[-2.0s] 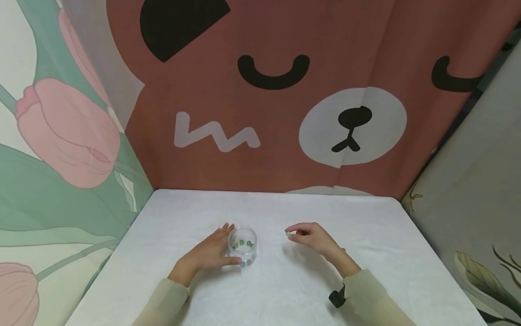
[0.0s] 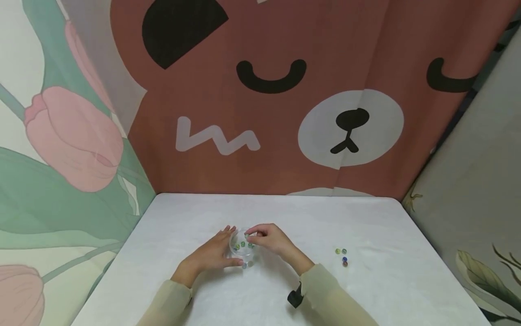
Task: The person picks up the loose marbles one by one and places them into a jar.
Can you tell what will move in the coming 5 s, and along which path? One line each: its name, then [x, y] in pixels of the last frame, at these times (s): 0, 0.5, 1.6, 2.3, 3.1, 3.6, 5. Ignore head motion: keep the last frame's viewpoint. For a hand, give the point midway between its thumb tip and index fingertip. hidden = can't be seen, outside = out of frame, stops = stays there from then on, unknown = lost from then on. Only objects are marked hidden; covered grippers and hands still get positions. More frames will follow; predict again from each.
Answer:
right hand: [248, 237] [249, 233] [290, 229] [319, 230] [337, 235] [344, 247] [348, 255]

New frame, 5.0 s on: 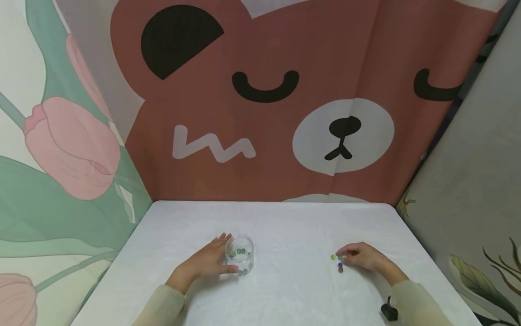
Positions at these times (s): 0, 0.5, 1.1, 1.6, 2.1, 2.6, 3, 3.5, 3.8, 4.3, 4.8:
dark green glass marble: [339, 257] [340, 257] [336, 252] [330, 247] [322, 242] [316, 242] [310, 241] [301, 241] [296, 240] [285, 240] [275, 243]
right hand: [343, 261] [343, 259] [339, 255] [333, 249] [324, 243] [317, 243] [311, 242] [303, 241] [298, 241] [287, 242] [277, 244]

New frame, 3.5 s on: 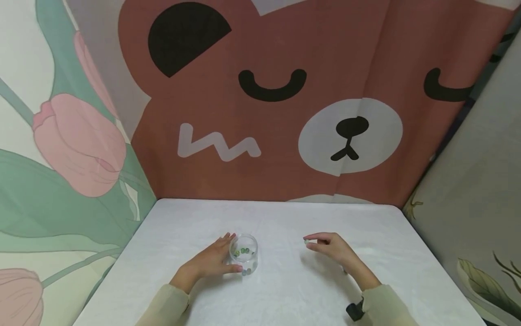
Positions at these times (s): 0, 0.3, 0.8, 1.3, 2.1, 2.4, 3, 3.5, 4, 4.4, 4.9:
dark green glass marble: [306, 242] [301, 241] [290, 241] [279, 243] [265, 242] [259, 243] [249, 244] hidden hidden hidden hidden
right hand: [308, 242] [303, 242] [292, 243] [281, 245] [266, 245] [261, 245] [250, 246] [247, 245] [249, 242] [258, 242] [277, 241]

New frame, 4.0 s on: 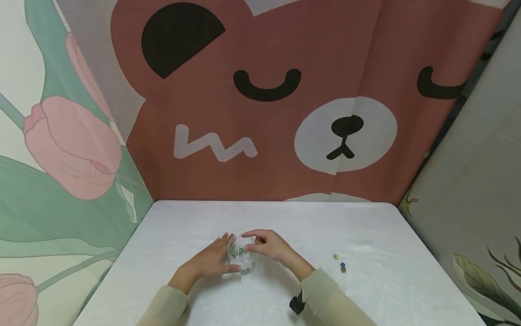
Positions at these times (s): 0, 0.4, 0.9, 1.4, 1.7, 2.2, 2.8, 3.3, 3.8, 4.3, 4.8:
right hand: [246, 242] [255, 242] [274, 240] [291, 239] [301, 237] [316, 236] [332, 241] [341, 256] [345, 267] stops

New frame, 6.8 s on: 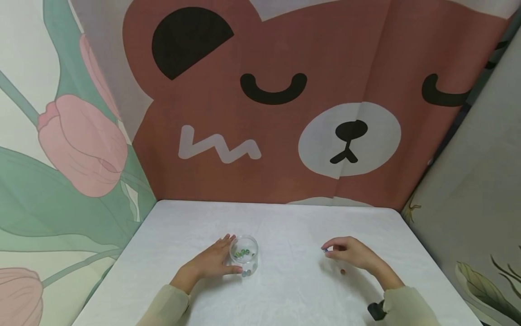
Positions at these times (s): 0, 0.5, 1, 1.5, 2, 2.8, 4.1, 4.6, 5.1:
blue glass marble: [325, 251] [315, 245] [305, 242] [293, 241] [282, 238] [263, 239] hidden [250, 254] [250, 254]
right hand: [327, 252] [316, 246] [305, 244] [294, 244] [283, 241] [264, 242] [249, 245] [250, 242] [266, 242]

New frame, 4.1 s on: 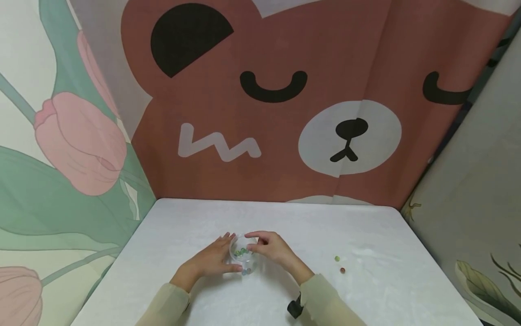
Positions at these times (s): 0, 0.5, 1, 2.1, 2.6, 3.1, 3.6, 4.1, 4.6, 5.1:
right hand: [249, 243] [250, 241] [266, 240] [316, 244] [335, 253] [342, 263] [345, 268] stops

